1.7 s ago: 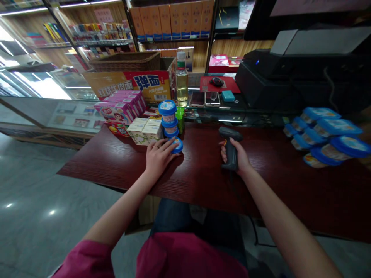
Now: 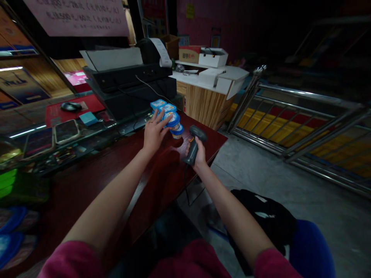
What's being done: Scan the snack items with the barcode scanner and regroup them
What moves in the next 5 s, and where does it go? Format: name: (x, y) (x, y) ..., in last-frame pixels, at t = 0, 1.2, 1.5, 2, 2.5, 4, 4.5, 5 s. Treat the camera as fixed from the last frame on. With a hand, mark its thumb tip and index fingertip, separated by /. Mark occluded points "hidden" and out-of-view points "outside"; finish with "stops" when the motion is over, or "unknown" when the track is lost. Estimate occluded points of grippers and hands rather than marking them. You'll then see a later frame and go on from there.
black barcode scanner: (195, 144) (113, 172) (117, 168) (115, 171) (115, 172) (194, 142) (130, 162) (105, 175)
round snack cup with blue lid: (172, 120) (88, 168) (74, 175) outside outside outside stops
round snack cup with blue lid: (177, 132) (177, 132) (177, 132) (177, 132) (177, 132) (170, 131) (82, 170) (64, 180)
left hand: (168, 127)/(172, 116) (81, 175)/(76, 165) (64, 190)/(58, 175) outside outside (170, 133)/(166, 127) (68, 169)/(83, 162) (51, 182)/(46, 173)
right hand: (195, 135)/(190, 141) (105, 166)/(107, 174) (108, 163)/(110, 171) (106, 166)/(108, 173) (106, 166)/(108, 173) (193, 134)/(189, 140) (125, 154)/(122, 164) (98, 168)/(96, 180)

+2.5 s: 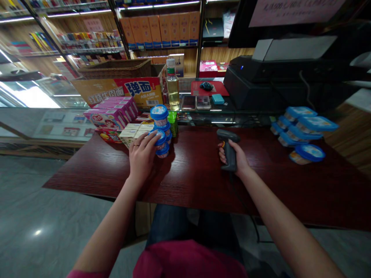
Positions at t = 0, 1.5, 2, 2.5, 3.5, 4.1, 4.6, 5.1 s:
black barcode scanner: (229, 148) (346, 185) (245, 149) (218, 145) (224, 144) (222, 145) (222, 145) (277, 157)
round snack cup with blue lid: (307, 154) (300, 148) (203, 131) (192, 131) (199, 132) (154, 128) stops
left hand: (158, 146)/(161, 135) (302, 150)/(296, 139) (202, 126)/(206, 126) (192, 128)/(187, 121) (201, 141)/(192, 129) (158, 136)/(148, 125) (159, 137)/(148, 123) (234, 163)/(240, 150)
right hand: (227, 139)/(221, 145) (359, 176)/(336, 177) (246, 140)/(236, 147) (216, 137)/(211, 144) (223, 136)/(217, 142) (221, 138)/(216, 142) (222, 138)/(217, 143) (277, 149)/(264, 153)

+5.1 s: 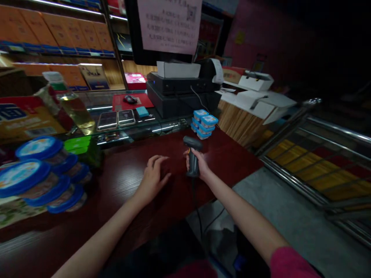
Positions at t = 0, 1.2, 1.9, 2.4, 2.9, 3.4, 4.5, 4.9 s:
black barcode scanner: (193, 154) (204, 158) (154, 160) (163, 154) (163, 153) (164, 154) (152, 165) (151, 165)
square snack tub with light blue lid: (209, 121) (155, 148) (123, 156) (137, 162) (133, 159) (137, 162) (125, 154) (124, 156)
left hand: (167, 172)/(167, 158) (152, 146)/(151, 144) (120, 155)/(118, 153) (140, 173)/(132, 151) (139, 169)/(127, 155) (134, 175)/(139, 156) (127, 156)/(124, 150) (124, 155)/(122, 150)
right hand: (190, 149)/(186, 153) (201, 151)/(194, 157) (151, 152)/(146, 163) (161, 145)/(156, 154) (162, 145)/(157, 153) (162, 144)/(156, 154) (145, 159)/(144, 167) (144, 159)/(145, 167)

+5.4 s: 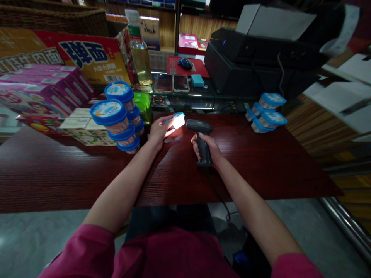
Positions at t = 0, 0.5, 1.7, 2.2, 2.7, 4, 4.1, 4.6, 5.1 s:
black barcode scanner: (202, 141) (208, 137) (207, 139) (252, 146) (285, 153) (212, 137) (211, 138) (214, 138) (208, 144)
square snack tub with light blue lid: (175, 121) (180, 129) (105, 152) stops
square snack tub with light blue lid: (272, 119) (272, 119) (272, 119) (272, 119) (275, 118) (175, 125) (177, 124) (176, 125) (174, 121)
left hand: (175, 119)/(174, 117) (180, 136)/(178, 128) (92, 167)/(99, 153) (206, 172)/(219, 160) (266, 127)/(278, 114) (171, 120)/(175, 119) (170, 118)/(175, 120) (167, 116)/(179, 119) (165, 116)/(172, 119)
right hand: (198, 132)/(194, 140) (206, 129)/(199, 135) (207, 131)/(200, 136) (256, 139)/(244, 142) (295, 146)/(283, 146) (212, 128)/(204, 134) (211, 128)/(204, 135) (213, 128)/(206, 135) (206, 135)/(198, 143)

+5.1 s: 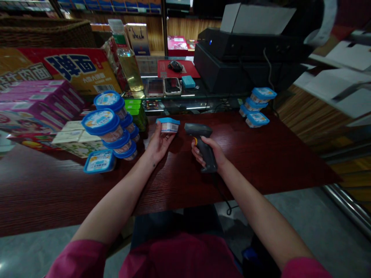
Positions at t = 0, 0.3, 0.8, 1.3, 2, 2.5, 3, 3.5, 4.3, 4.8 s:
black barcode scanner: (203, 144) (204, 144) (208, 140) (181, 156) (165, 158) (218, 145) (291, 142) (292, 142) (205, 128) (204, 132)
square snack tub with light blue lid: (168, 125) (169, 125) (173, 144) (64, 175) (87, 162) (91, 160) stops
square snack tub with light blue lid: (257, 120) (257, 120) (257, 120) (257, 120) (257, 120) (257, 120) (257, 120) (255, 123) (170, 119) (170, 119)
left hand: (159, 121)/(166, 122) (157, 121)/(167, 121) (174, 147)/(167, 139) (86, 180)/(65, 174) (89, 176)/(79, 161) (144, 179)/(141, 168) (252, 137)/(256, 120) (250, 124)/(257, 121) (158, 115)/(168, 117) (166, 116)/(167, 117)
right hand: (200, 136)/(194, 145) (200, 136)/(194, 145) (206, 131)/(202, 138) (180, 146)/(176, 155) (164, 147)/(159, 155) (220, 135)/(213, 142) (302, 133)/(285, 136) (302, 132)/(287, 136) (206, 118)/(200, 126) (202, 124)/(196, 132)

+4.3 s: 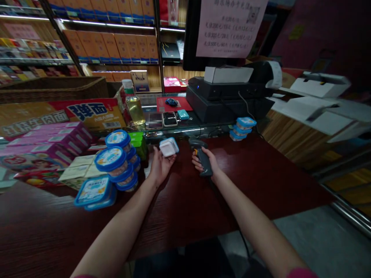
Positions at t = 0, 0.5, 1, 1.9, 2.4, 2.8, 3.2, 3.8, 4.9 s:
black barcode scanner: (201, 154) (201, 159) (202, 160) (198, 165) (179, 177) (180, 176) (199, 168) (254, 159) (268, 145)
square snack tub with light blue lid: (169, 148) (169, 147) (172, 148) (161, 187) (81, 189) (86, 186) (78, 193) (84, 189) hidden
left hand: (158, 144)/(167, 146) (165, 146)/(166, 146) (167, 146)/(169, 144) (163, 206)/(159, 184) (88, 203)/(76, 189) (93, 201)/(87, 185) (104, 215)/(82, 200) (215, 166)/(221, 150) (239, 126)/(239, 122)
right hand: (201, 146)/(197, 153) (198, 151)/(193, 159) (199, 152)/(194, 161) (197, 154)/(192, 163) (176, 168)/(172, 175) (177, 167)/(174, 175) (197, 159)/(194, 165) (256, 148)/(247, 155) (271, 137)/(261, 141)

